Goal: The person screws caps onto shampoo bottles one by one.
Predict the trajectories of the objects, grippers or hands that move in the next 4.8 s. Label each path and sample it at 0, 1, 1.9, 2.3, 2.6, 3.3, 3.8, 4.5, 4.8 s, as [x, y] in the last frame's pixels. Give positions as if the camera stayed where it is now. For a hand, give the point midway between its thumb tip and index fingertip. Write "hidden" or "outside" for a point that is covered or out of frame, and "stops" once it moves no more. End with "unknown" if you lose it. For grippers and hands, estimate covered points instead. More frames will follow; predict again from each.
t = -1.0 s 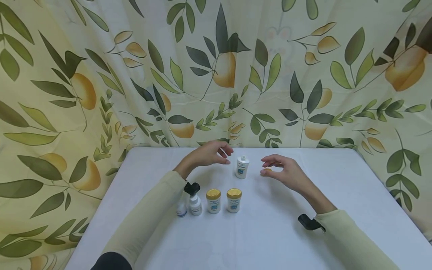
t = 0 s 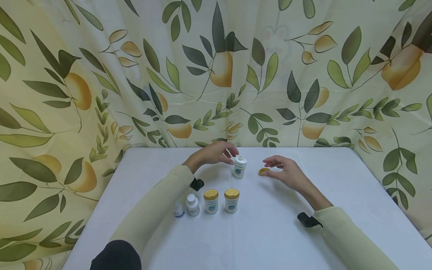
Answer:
white shampoo bottle: [239, 168] [238, 166] [234, 161] [232, 159] [230, 157] [225, 152] [224, 150] stops
gold bottle cap: [263, 172] [264, 171] [263, 170] [261, 170] [262, 170] [261, 168] [258, 167] [257, 165] [256, 162]
left hand: [243, 160] [247, 162] [242, 156] [240, 155] [239, 152] [233, 146] [232, 142] [230, 141] [230, 144]
right hand: [271, 167] [270, 168] [270, 169] [269, 169] [269, 170] [268, 169] [265, 168] [263, 165] [261, 162]

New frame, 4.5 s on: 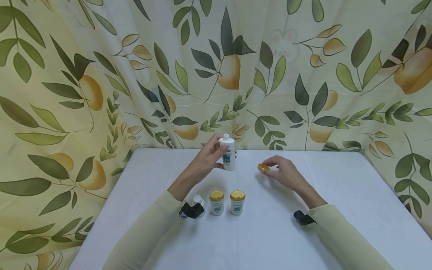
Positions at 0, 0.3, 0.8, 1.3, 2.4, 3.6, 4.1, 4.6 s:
white shampoo bottle: [228, 153] [228, 152] [228, 152] [230, 155] [237, 161] stops
gold bottle cap: [263, 167] [262, 164] [257, 161] [255, 157] [255, 145] [245, 142] stops
left hand: [236, 142] [237, 146] [237, 153] [238, 158] [244, 165] [247, 162] stops
right hand: [270, 168] [268, 164] [262, 162] [262, 157] [261, 147] [254, 142] stops

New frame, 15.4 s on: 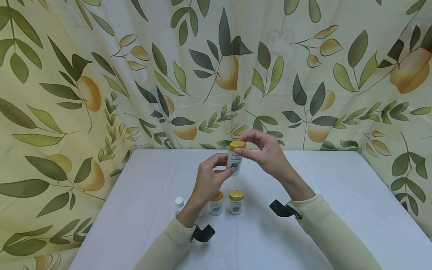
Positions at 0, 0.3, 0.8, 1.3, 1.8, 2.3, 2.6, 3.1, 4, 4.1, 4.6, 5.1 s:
white shampoo bottle: [234, 160] [235, 160] [237, 161] [238, 162] [241, 167] [243, 170] [244, 173] [248, 175] [258, 192] [257, 194] [256, 199] [255, 202]
gold bottle cap: [237, 146] [238, 145] [239, 145] [241, 147] [243, 152] [245, 158] [246, 161] [251, 162] [260, 182] [259, 184] [258, 188] [258, 192]
left hand: [242, 163] [243, 163] [244, 164] [246, 165] [248, 168] [250, 166] [252, 166] [257, 169] [265, 188] [265, 190] [264, 194] [262, 198]
right hand: [245, 147] [245, 146] [245, 146] [247, 147] [249, 154] [251, 159] [252, 161] [257, 163] [265, 182] [265, 184] [264, 190] [263, 193]

